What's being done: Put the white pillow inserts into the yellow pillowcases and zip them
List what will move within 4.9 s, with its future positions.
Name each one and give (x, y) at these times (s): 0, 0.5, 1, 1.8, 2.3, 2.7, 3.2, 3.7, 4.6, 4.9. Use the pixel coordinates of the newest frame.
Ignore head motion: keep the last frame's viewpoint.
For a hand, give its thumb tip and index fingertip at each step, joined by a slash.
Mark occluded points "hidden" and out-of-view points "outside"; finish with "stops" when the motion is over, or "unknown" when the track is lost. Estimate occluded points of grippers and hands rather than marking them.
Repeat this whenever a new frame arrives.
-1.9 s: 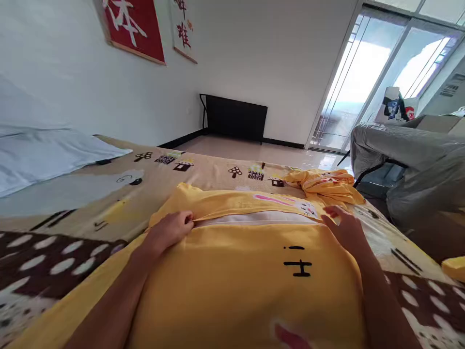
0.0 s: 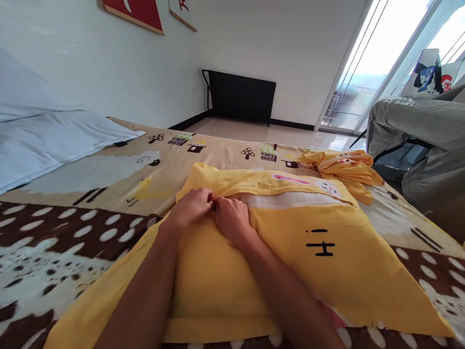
left hand: (213, 204)/(210, 207) (214, 196)/(209, 202) (214, 195)/(210, 198) (219, 190)/(213, 198) (225, 188)/(218, 197) (223, 188)/(221, 196) (223, 188)/(221, 196) (218, 190)/(214, 196) (224, 183)/(220, 191) (221, 183)/(218, 190)
right hand: (218, 208)/(216, 209) (214, 202)/(213, 200) (212, 201)/(214, 202) (221, 195)/(217, 201) (221, 195)/(218, 197) (223, 193)/(219, 194) (228, 193)/(225, 198) (238, 190)/(235, 192) (247, 187)/(243, 191) (252, 185)/(248, 190)

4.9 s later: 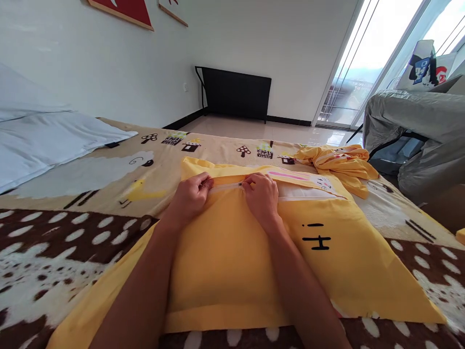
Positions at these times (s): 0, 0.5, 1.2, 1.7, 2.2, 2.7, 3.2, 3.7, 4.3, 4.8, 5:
right hand: (246, 183)/(242, 189) (258, 182)/(254, 185) (265, 182)/(260, 183) (270, 180)/(266, 182) (274, 180)/(270, 182) (279, 187)/(275, 191) (294, 190)/(291, 193) (305, 189)/(300, 192) (315, 188)/(311, 192) (327, 188)/(323, 190) (332, 187)/(328, 189)

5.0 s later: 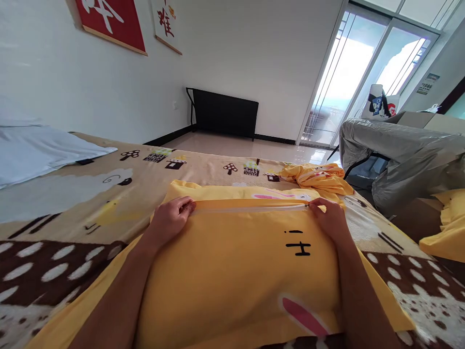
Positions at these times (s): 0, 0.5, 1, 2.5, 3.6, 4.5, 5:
pillow in yellow rabbit pillowcase: (235, 257) (236, 256) (237, 256) (249, 259) stops
left hand: (195, 205)/(192, 212) (196, 205)/(193, 211) (195, 205)/(192, 211) (314, 207)/(314, 213) (322, 207)/(320, 208) (312, 204)/(312, 204) (303, 206)/(304, 207)
right hand: (312, 205)/(309, 207) (319, 205)/(316, 207) (324, 205)/(322, 207) (328, 207)/(326, 210) (333, 207)/(335, 211) (326, 211)/(324, 209) (326, 211)/(323, 210)

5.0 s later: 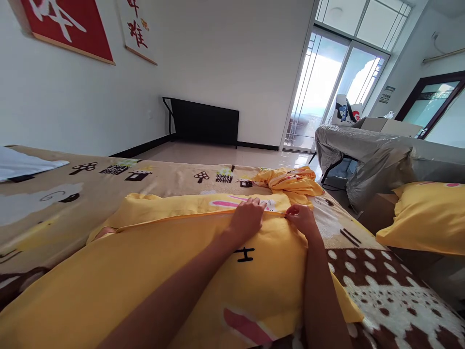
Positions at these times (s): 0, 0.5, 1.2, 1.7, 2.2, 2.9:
pillow in yellow rabbit pillowcase: (196, 271) (196, 268) (187, 274) (183, 273) (183, 278) (185, 279)
left hand: (259, 212)/(262, 212) (170, 221)/(161, 234) (155, 230)/(139, 244) (164, 233)/(175, 219) (200, 251)/(207, 230) (60, 297)/(73, 289)
right hand: (287, 215)/(285, 215) (285, 221)/(284, 225) (271, 216)/(270, 220) (265, 213)/(266, 201) (221, 243)/(222, 223) (306, 248)/(305, 241)

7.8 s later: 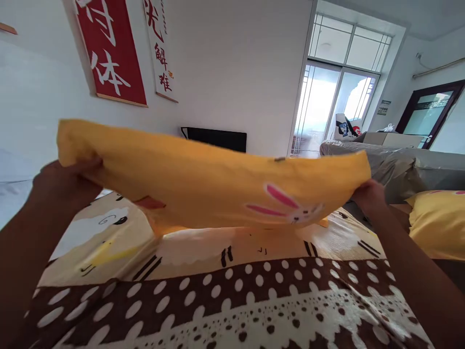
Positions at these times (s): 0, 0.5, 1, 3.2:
pillow in yellow rabbit pillowcase: (217, 182) (227, 226) (240, 283) (240, 273)

